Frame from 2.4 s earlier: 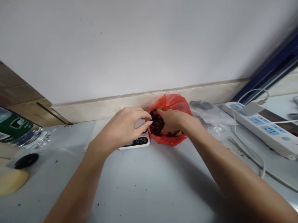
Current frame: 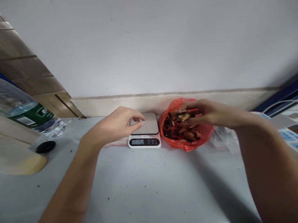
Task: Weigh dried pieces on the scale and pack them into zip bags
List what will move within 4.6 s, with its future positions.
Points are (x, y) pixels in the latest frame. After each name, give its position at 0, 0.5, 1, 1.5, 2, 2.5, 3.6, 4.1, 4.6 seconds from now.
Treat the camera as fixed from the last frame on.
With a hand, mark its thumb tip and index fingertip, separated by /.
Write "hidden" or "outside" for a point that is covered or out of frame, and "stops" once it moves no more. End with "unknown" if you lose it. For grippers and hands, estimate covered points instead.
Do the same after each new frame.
handful of dried brown peel pieces: (184, 115) (145, 115) (139, 124) (134, 126) stops
long dried peel piece: hidden hidden (132, 158) (132, 158) (132, 158) (140, 157) (140, 132) (137, 133) (137, 133)
left hand: (143, 122)/(144, 123) (139, 125)/(140, 115) (130, 127)/(134, 123) (128, 127)/(134, 125) (124, 152)/(127, 151) (128, 160)/(132, 161) (109, 141)/(111, 142) (113, 145)/(114, 142) (106, 131)/(109, 131)
right hand: (181, 123)/(175, 120) (149, 122)/(142, 118) (150, 124)/(140, 117) (153, 156)/(151, 157) (161, 142)/(155, 143) (175, 124)/(171, 124) (147, 134)/(144, 138) (145, 129)/(146, 132) (144, 134)/(142, 134)

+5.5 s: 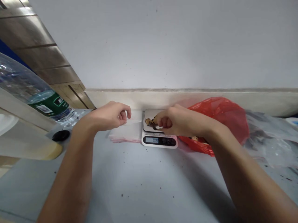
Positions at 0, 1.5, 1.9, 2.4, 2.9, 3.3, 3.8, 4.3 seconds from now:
handful of dried brown peel pieces: (151, 123) (151, 123) (151, 123) (151, 123) (157, 121) (159, 120) (160, 115) (128, 130)
clear zip bag: (128, 126) (147, 110) (140, 113) (129, 118) (136, 120) (138, 124) (140, 124) (136, 119)
left hand: (120, 124)/(125, 124) (157, 122)/(153, 92) (148, 124)/(146, 98) (135, 128)/(131, 105) (137, 131)/(135, 109) (143, 134)/(142, 112) (156, 134)/(150, 119) (150, 121)/(144, 104)
right hand: (169, 130)/(168, 131) (153, 114)/(145, 109) (150, 103)/(156, 105) (158, 114)/(156, 103) (162, 129)/(153, 122) (163, 125)/(154, 121) (159, 122)/(149, 120) (150, 100)/(146, 100)

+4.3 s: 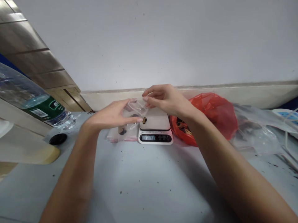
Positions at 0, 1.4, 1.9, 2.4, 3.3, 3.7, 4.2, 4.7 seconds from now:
handful of dried brown peel pieces: (123, 129) (135, 126) (150, 122) (159, 118) (162, 127) (154, 128) (154, 127) (148, 126)
clear zip bag: (130, 118) (138, 114) (152, 107) (158, 107) (160, 115) (156, 114) (155, 114) (152, 113)
left hand: (144, 119)/(139, 103) (141, 116)/(144, 91) (145, 96)/(144, 101) (149, 91)/(142, 95) (155, 99)/(153, 105) (152, 98)/(150, 104) (150, 99)/(149, 103) (149, 100)/(147, 104)
right hand: (143, 100)/(140, 100) (151, 109)/(148, 110) (152, 96)/(165, 96) (163, 95)/(174, 92) (153, 102)/(160, 105) (156, 100)/(159, 105) (158, 100)/(161, 105) (158, 100)/(162, 105)

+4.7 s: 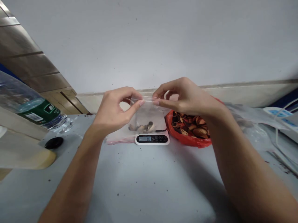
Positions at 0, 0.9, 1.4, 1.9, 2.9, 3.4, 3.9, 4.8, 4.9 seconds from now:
handful of dried brown peel pieces: (142, 128) (143, 128) (140, 127) (143, 125) (211, 78) hidden hidden hidden hidden
clear zip bag: (147, 115) (146, 115) (145, 113) (146, 112) (254, 66) (253, 116) stops
left hand: (143, 102)/(141, 106) (140, 100)/(138, 105) (137, 97)/(135, 101) (139, 97)/(137, 102) (199, 105)/(203, 108) (195, 125)/(193, 131) (176, 124)/(174, 129) (170, 123)/(167, 129) (170, 123)/(166, 129)
right hand: (152, 102)/(156, 107) (157, 103)/(162, 108) (159, 102)/(164, 105) (157, 104)/(159, 104) (256, 67)/(228, 61) (232, 117)/(224, 102) (186, 131)/(170, 119) (180, 125)/(169, 116) (180, 124)/(169, 116)

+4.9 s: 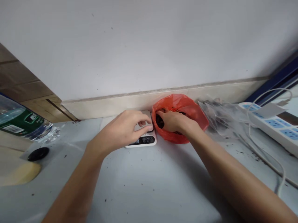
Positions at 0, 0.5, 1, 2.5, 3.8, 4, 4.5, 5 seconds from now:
handful of dried brown peel pieces: (160, 121) (165, 116) (175, 110) (137, 121) (137, 121) (136, 119) stops
clear zip bag: (106, 123) (106, 123) (106, 123) (107, 138) (112, 114) (115, 119) (115, 121) (116, 125)
left hand: (151, 125)/(149, 131) (145, 124)/(146, 128) (133, 129)/(134, 126) (108, 144)/(115, 138) (123, 126)/(120, 99) (125, 133)/(120, 106) (125, 131)/(124, 113) (125, 137)/(124, 117)
right hand: (166, 125)/(156, 117) (172, 120)/(165, 119) (175, 116)/(165, 117) (144, 113)/(141, 108) (126, 104)/(131, 100) (135, 126)/(133, 111) (145, 125)/(138, 125) (144, 118)/(137, 119)

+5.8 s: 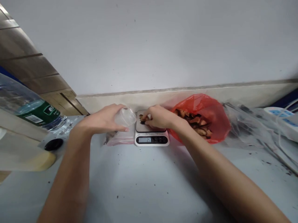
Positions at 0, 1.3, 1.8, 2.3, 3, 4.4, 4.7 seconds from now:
handful of dried brown peel pieces: (111, 134) (149, 127) (149, 133) (151, 133) (147, 129) (144, 126) (140, 126)
clear zip bag: (121, 123) (149, 113) (149, 122) (150, 121) (148, 117) (148, 112) (145, 111)
left hand: (130, 127)/(128, 110) (139, 103)/(136, 105) (146, 106)/(145, 113) (144, 106)/(146, 111) (146, 101)/(143, 106) (141, 96)/(137, 100) (144, 95)/(140, 99)

